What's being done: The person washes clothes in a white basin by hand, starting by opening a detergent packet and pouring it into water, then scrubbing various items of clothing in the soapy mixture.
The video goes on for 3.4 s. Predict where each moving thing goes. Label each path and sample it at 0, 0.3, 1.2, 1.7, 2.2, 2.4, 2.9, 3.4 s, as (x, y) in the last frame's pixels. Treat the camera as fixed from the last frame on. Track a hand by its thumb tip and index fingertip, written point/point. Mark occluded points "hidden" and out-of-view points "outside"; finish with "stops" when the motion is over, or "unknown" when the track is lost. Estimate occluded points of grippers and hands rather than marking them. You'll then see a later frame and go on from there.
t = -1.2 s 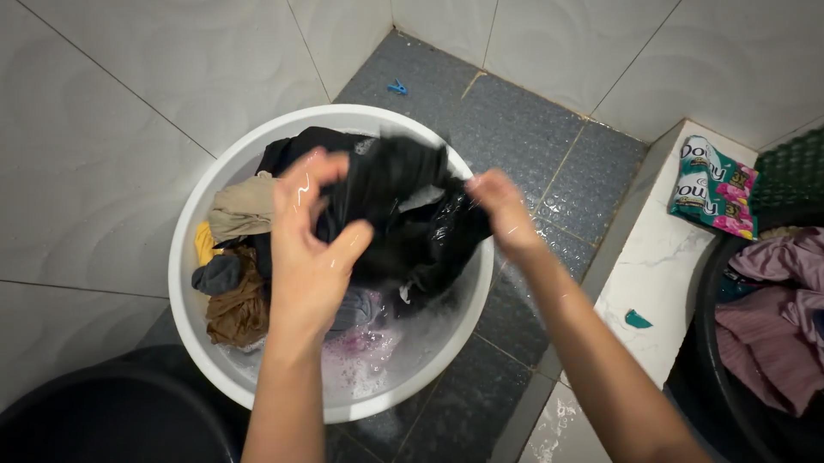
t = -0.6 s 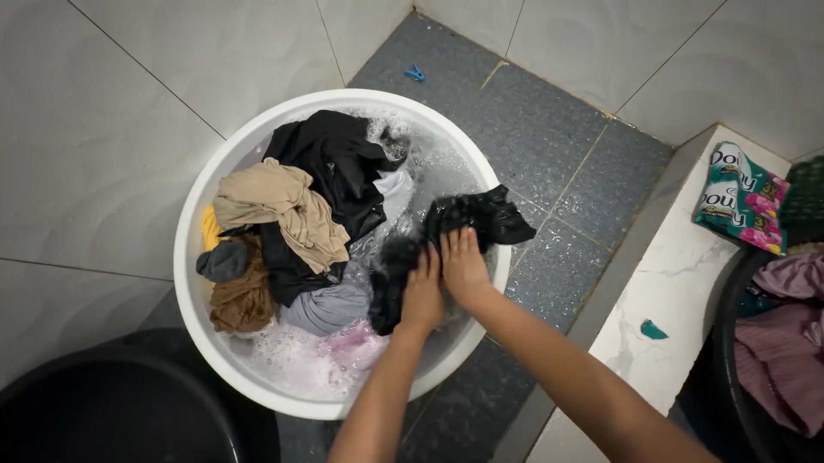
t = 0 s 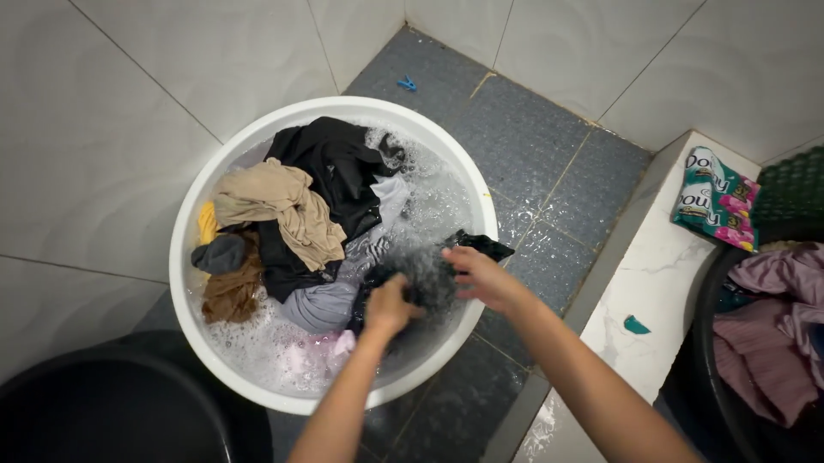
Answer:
wet black garment: (418, 286) (413, 283) (414, 274) (401, 357) (521, 267) (610, 269) outside hidden
left hand: (417, 308)/(403, 285) (419, 278)/(407, 250) (404, 234)/(409, 238) (445, 302)/(439, 301) (480, 211)/(495, 223) (550, 223)/(577, 236) (709, 285)/(715, 288) (501, 249)/(497, 238)
right hand: (445, 253)/(453, 252) (469, 224)/(450, 258) (410, 310)/(406, 274) (397, 380)/(381, 362) (565, 276)/(554, 261) (713, 270)/(664, 261) outside (514, 263)/(515, 259)

